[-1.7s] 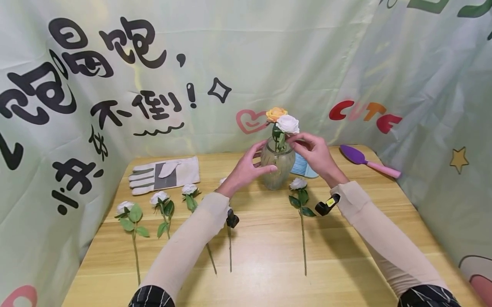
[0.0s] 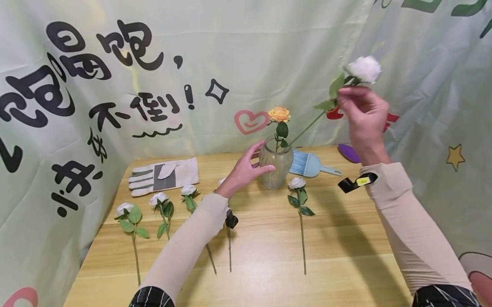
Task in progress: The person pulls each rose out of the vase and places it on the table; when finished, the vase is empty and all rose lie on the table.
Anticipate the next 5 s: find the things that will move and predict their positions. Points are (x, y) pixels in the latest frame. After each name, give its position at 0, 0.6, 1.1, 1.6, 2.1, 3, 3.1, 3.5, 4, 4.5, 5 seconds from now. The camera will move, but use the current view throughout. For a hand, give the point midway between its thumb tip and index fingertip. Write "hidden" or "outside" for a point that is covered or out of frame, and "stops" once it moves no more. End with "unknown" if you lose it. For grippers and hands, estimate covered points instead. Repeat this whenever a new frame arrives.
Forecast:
white rose: (344, 90) (379, 101) (362, 146) (341, 188) (335, 203) stops
right hand: (343, 94) (385, 103) (367, 146) (347, 182) (339, 197) (348, 166) (345, 158) (322, 138) (290, 140) (277, 140) (283, 130)

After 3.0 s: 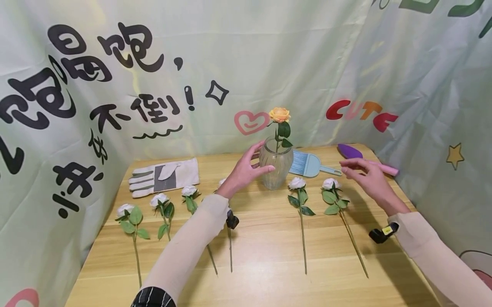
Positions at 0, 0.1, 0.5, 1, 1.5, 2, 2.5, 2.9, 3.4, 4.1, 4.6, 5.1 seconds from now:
orange rose: (280, 131) (280, 131) (280, 131) (280, 131) (271, 134) (279, 128) (312, 100) (376, 73) (400, 112) (375, 175) (366, 190) (366, 194)
right hand: (348, 166) (345, 158) (321, 138) (290, 140) (277, 141) (282, 131) (314, 103) (375, 78) (406, 112) (378, 176) (369, 189) (368, 192)

